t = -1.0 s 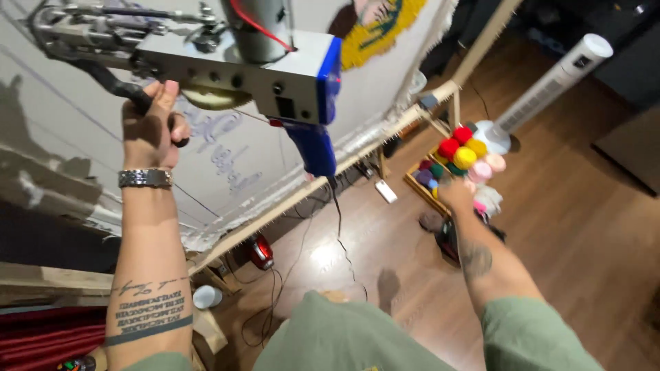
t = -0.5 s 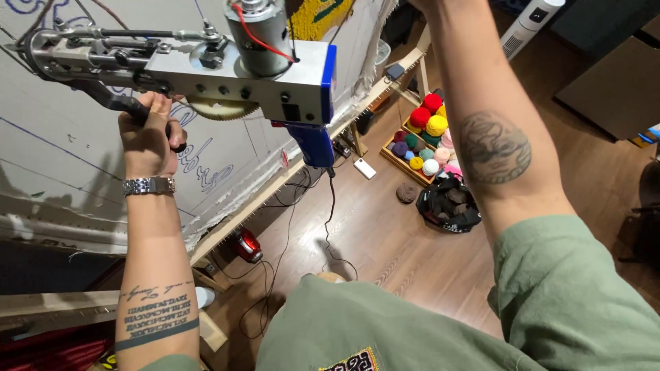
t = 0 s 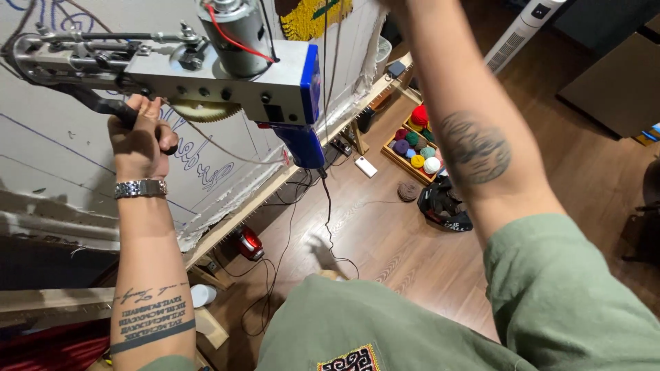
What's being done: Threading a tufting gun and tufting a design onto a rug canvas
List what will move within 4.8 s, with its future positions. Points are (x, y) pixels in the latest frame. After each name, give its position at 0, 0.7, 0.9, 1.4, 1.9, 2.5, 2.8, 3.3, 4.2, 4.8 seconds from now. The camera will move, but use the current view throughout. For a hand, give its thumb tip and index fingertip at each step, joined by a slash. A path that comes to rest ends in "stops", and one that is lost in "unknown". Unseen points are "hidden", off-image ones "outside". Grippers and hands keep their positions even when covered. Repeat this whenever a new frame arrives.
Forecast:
silver and blue tufting gun: (201, 77) (229, 37) (231, 19) (257, 29) (254, 20) (244, 16) (233, 11) outside outside outside
brown yarn strand: hidden (195, 131) (199, 155) (213, 148) (218, 147) (205, 156) (199, 149) (182, 116) (152, 88) (149, 92)
left hand: (156, 99)/(143, 122) (163, 80)/(169, 78) (170, 80)/(178, 82) (186, 80)/(186, 81) (200, 95)/(196, 89) (190, 100)/(184, 95) (182, 85)/(172, 77) (136, 46)/(125, 35) outside outside

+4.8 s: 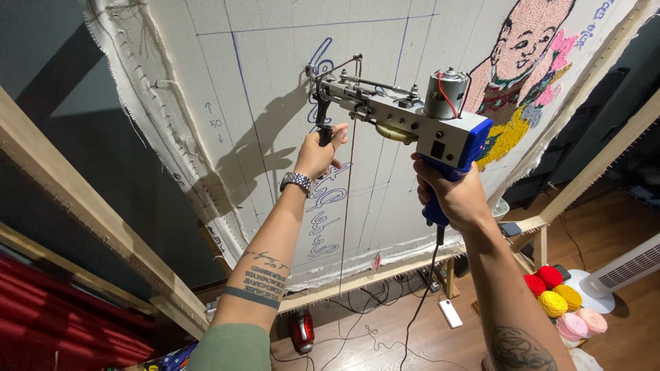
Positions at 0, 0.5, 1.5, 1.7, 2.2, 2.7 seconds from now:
silver and blue tufting gun: (406, 121) (403, 119) (377, 115) (377, 115) (375, 111) (378, 103)
brown yarn strand: (350, 183) (349, 182) (335, 166) (336, 168) (337, 164) (343, 161)
left hand: (344, 132)/(345, 128) (343, 130)/(342, 127) (323, 115)/(323, 115) (323, 117)/(322, 116) (323, 112)/(323, 112) (323, 104)/(323, 104)
right hand: (411, 163)/(417, 170) (409, 160)/(414, 168) (377, 156)/(374, 148) (377, 158)/(373, 151) (374, 154)/(372, 154) (374, 143)/(371, 142)

